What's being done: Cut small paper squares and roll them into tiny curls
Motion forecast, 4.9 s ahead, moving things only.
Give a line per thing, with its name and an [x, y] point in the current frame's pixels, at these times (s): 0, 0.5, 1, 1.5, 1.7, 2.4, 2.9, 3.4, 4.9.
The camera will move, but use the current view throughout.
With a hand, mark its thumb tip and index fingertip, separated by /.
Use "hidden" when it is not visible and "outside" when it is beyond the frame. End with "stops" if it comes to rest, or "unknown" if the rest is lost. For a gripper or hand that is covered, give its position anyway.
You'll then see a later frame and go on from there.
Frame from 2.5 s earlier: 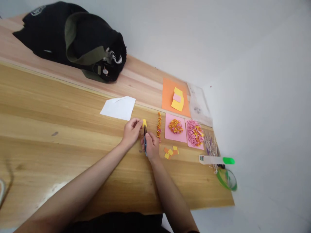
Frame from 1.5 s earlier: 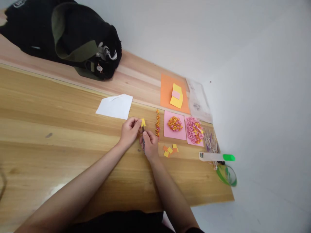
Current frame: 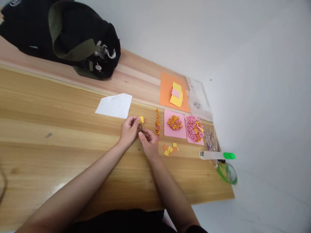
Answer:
right hand: [139, 133]/[138, 132] [140, 131]/[139, 131] [140, 130]/[140, 132] [142, 129]/[141, 132] [142, 129]/[141, 134] [144, 129]/[142, 138] [139, 132]/[138, 132] stops

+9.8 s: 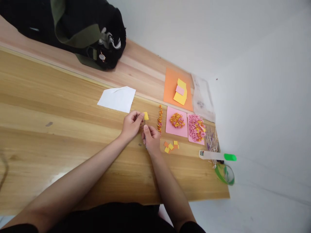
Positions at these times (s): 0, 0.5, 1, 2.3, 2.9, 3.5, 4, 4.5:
small thread snips: [145, 127] [144, 127] [144, 127] [146, 123] [148, 119] stops
left hand: [143, 114]/[142, 119] [143, 114]/[142, 119] [142, 113]/[141, 119] [145, 113]/[141, 113] [145, 113]/[141, 114] [146, 120]/[144, 118] [142, 121]/[139, 113] [139, 121]/[140, 119]
right hand: [145, 125]/[141, 130] [145, 124]/[141, 129] [144, 125]/[141, 130] [144, 129]/[149, 116] [142, 130]/[144, 116] [143, 127]/[145, 116] [141, 124]/[139, 120] [142, 125]/[139, 122]

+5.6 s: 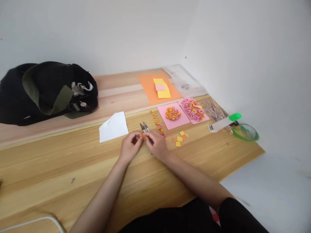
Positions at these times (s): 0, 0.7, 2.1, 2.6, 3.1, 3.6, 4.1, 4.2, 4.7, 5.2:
right hand: [147, 137]/[142, 136] [147, 136]/[145, 140] [147, 136]/[147, 141] stops

